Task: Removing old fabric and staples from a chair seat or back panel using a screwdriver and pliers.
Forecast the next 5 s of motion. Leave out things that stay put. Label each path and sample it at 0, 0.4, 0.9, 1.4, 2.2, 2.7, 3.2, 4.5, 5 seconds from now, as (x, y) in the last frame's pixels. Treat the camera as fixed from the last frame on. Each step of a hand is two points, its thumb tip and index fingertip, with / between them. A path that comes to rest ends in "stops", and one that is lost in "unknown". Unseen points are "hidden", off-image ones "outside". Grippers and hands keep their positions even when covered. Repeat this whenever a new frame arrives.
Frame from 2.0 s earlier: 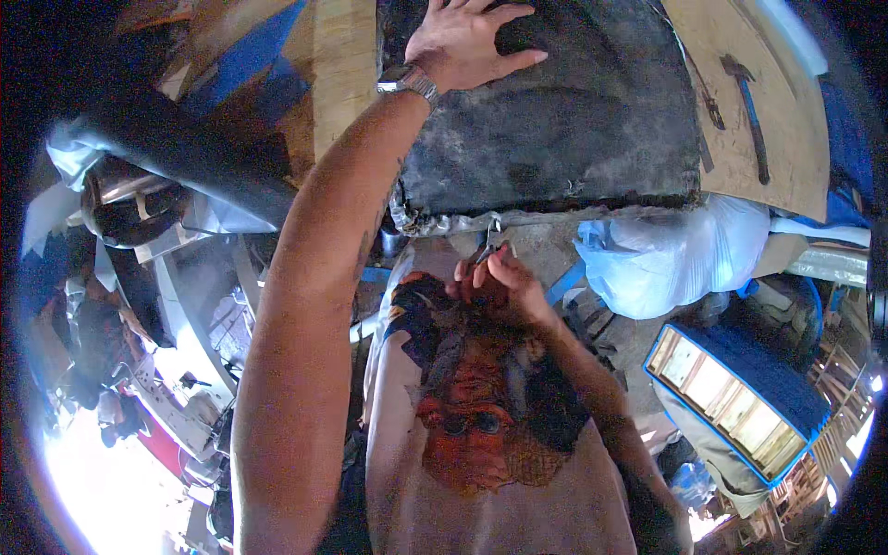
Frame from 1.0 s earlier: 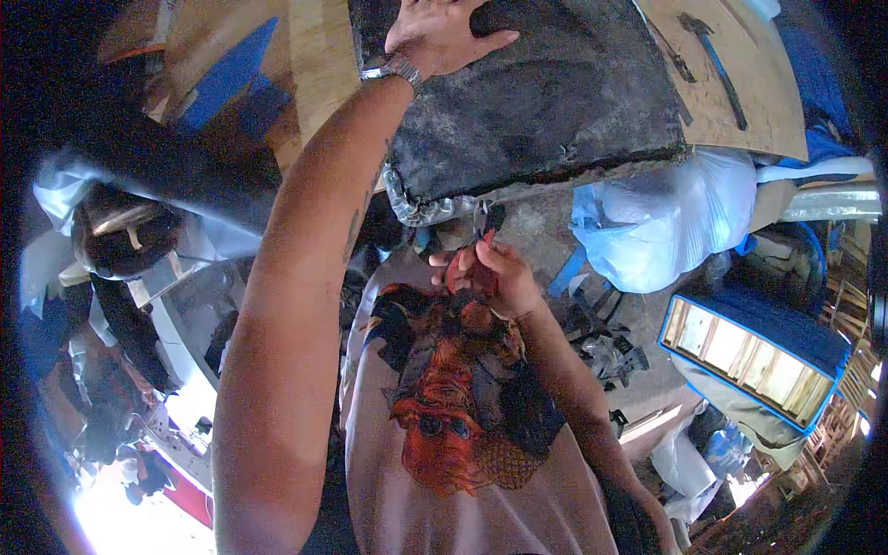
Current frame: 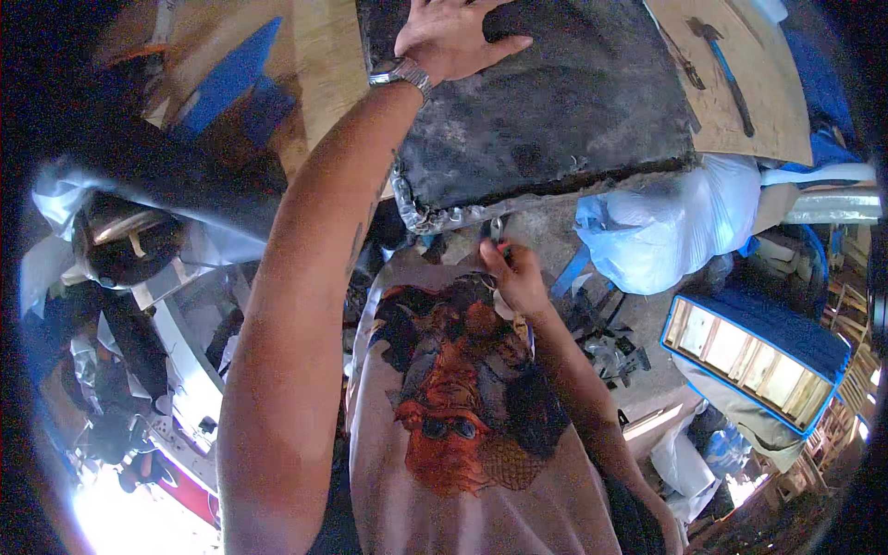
red-handled pliers: (495, 240) (473, 249) (473, 250) (475, 240) (504, 260) (492, 252) (489, 246) (491, 247) (484, 262)
right hand: (479, 253)/(483, 251) (477, 244)/(473, 280) (475, 252)/(458, 280) (457, 241)/(462, 266) (492, 266)/(490, 268) (490, 254)/(484, 285) (475, 244)/(490, 249) (481, 254)/(487, 260) (484, 278)/(479, 280)

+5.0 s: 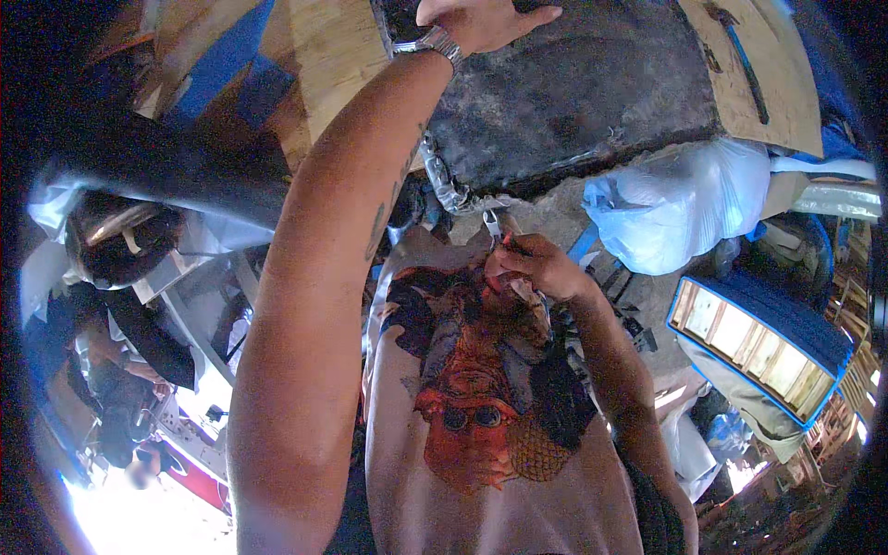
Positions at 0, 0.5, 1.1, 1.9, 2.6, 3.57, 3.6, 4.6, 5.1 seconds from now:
black chair seat panel: (552, 69) (558, 71) (545, 62) (522, 39) (599, 104) (587, 102) (585, 101) (586, 104) (587, 95)
red-handled pliers: (497, 243) (494, 237) (472, 216) (585, 206) (685, 218) (674, 188) (675, 190) (660, 194) (655, 204)
left hand: (559, 10)/outside (560, 12)/outside (560, 14)/outside outside (597, 178)/(598, 156) (658, 111)/(658, 64) (656, 108)/(655, 61) (658, 86)/(634, 29) (654, 80)/(629, 25)
right hand: (497, 259)/(491, 261) (490, 236)/(486, 255) (464, 215)/(474, 209) (611, 193)/(589, 186) (684, 214)/(675, 220) (679, 203)/(680, 214) (679, 204)/(680, 215) (653, 204)/(656, 214) (648, 208)/(649, 202)

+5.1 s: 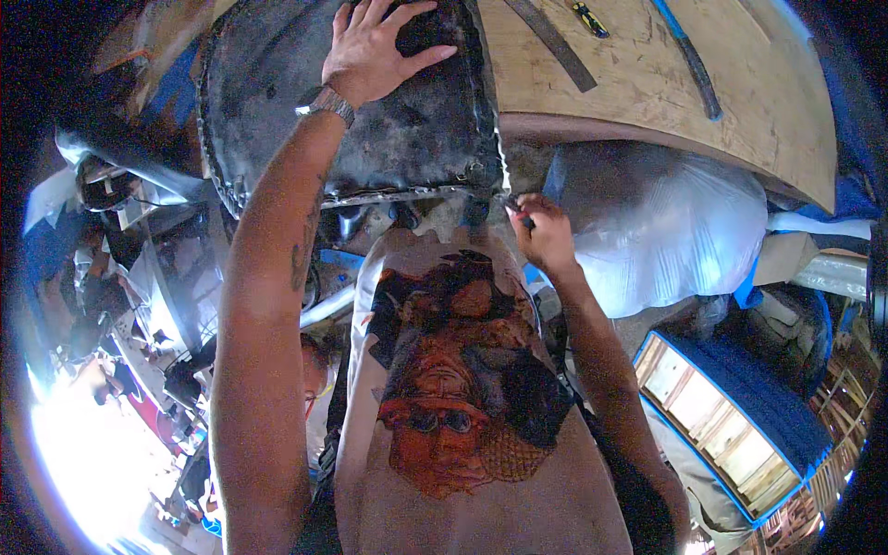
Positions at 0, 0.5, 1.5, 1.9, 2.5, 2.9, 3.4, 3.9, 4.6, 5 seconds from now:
red-handled pliers: (519, 211) (478, 228) (497, 211) (468, 224) (477, 203) (487, 225) (453, 225) (454, 207) (429, 232) (431, 228)
right hand: (504, 214)/(514, 209) (484, 234)/(469, 254) (484, 210)/(491, 207) (469, 229)/(463, 253) (463, 208)/(474, 203) (478, 234)/(473, 253) (458, 216)/(450, 246) (436, 212)/(447, 205) (444, 217)/(432, 252) (432, 223)/(424, 249)

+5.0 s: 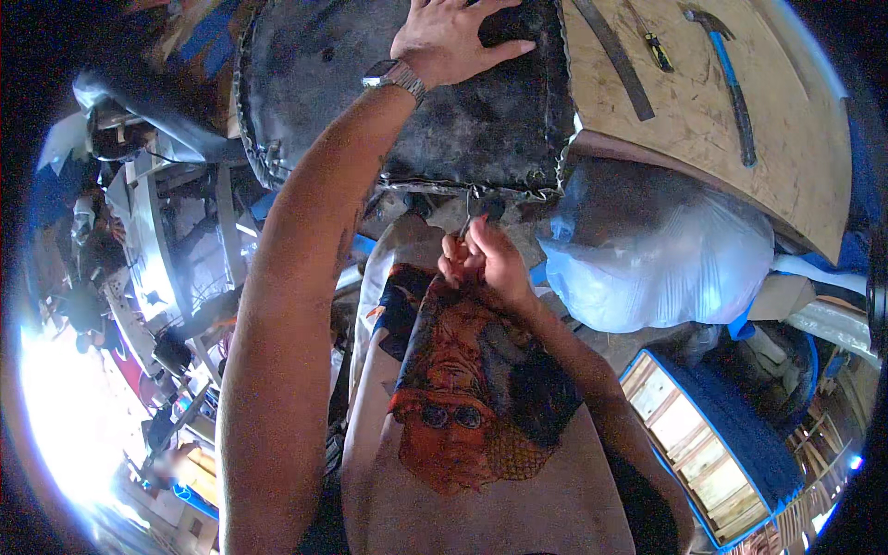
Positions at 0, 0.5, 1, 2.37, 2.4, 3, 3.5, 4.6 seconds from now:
red-handled pliers: (472, 226) (479, 227) (482, 232) (457, 226) (455, 226) (461, 217) (445, 223) (470, 205)
right hand: (474, 222)/(462, 247) (464, 236)/(469, 239) (487, 228)/(471, 247) (458, 220)/(449, 250) (459, 218)/(447, 250) (445, 222)/(454, 226) (453, 209)/(432, 229) (453, 199)/(471, 203)

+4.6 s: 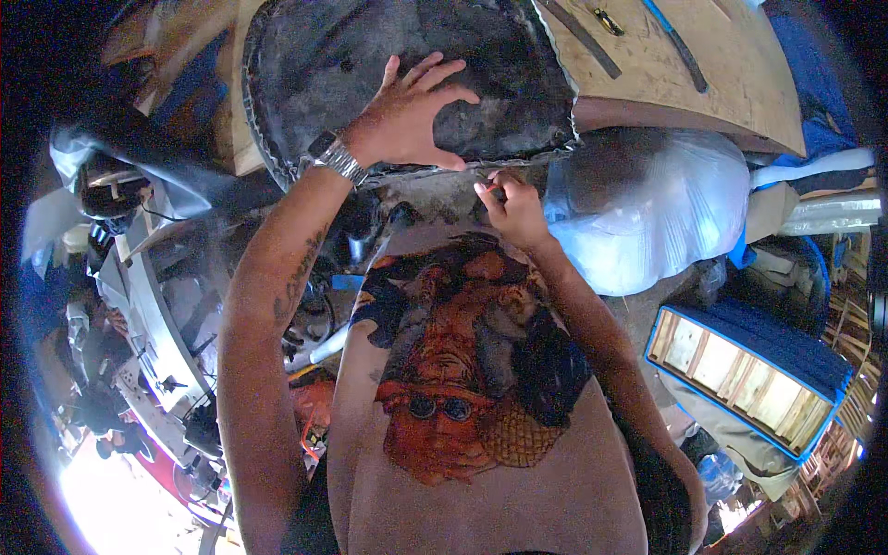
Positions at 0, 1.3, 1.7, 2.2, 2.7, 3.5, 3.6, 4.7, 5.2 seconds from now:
red-handled pliers: (493, 190) (478, 195) (476, 203) (472, 207) (477, 200) (464, 211) (466, 208) (479, 202) (492, 199)
left hand: (451, 159)/(469, 98) (451, 108)/(460, 77) (457, 100)/(457, 76) stops
right hand: (478, 187)/(492, 189) (461, 193)/(474, 200) (468, 212)/(479, 202) (477, 198)/(472, 230) (463, 207)/(471, 217) (471, 196)/(469, 234) (473, 197)/(466, 233) (469, 211)/(483, 208) (484, 215)/(500, 224)

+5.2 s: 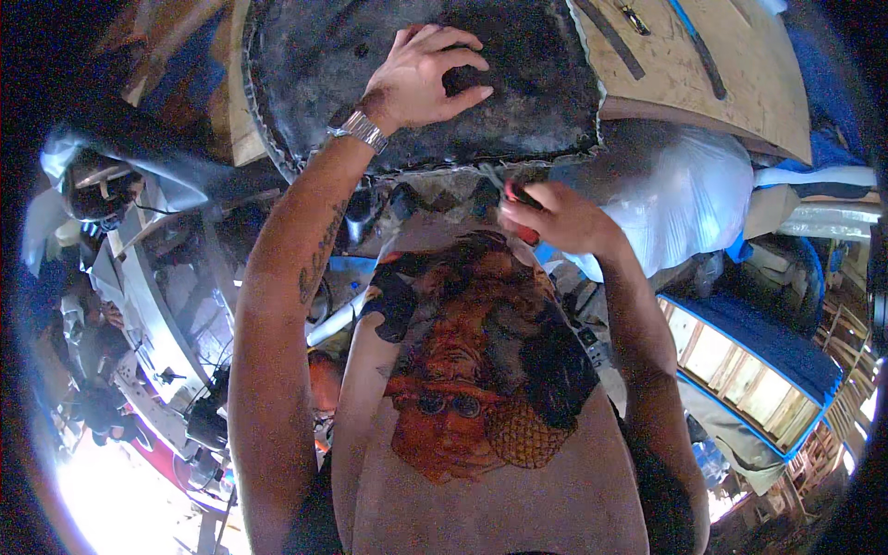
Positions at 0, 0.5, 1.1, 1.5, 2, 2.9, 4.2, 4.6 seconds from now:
red-handled pliers: (511, 197) (497, 183) (483, 184) (467, 207) (469, 207) (463, 210) (464, 174) (462, 195)
left hand: (479, 89)/(481, 66) (485, 91)/(486, 65) (482, 89)/(479, 65) (483, 86)/(478, 63) (484, 90)/(479, 65) (484, 106)/(484, 76) (478, 142)/(482, 114) (455, 122)/(458, 101)
right hand: (503, 214)/(517, 222) (491, 196)/(510, 199) (470, 186)/(480, 179) (467, 219)/(464, 230) (477, 194)/(477, 232) (460, 206)/(454, 214) (456, 173)/(465, 166) (452, 193)/(460, 213)

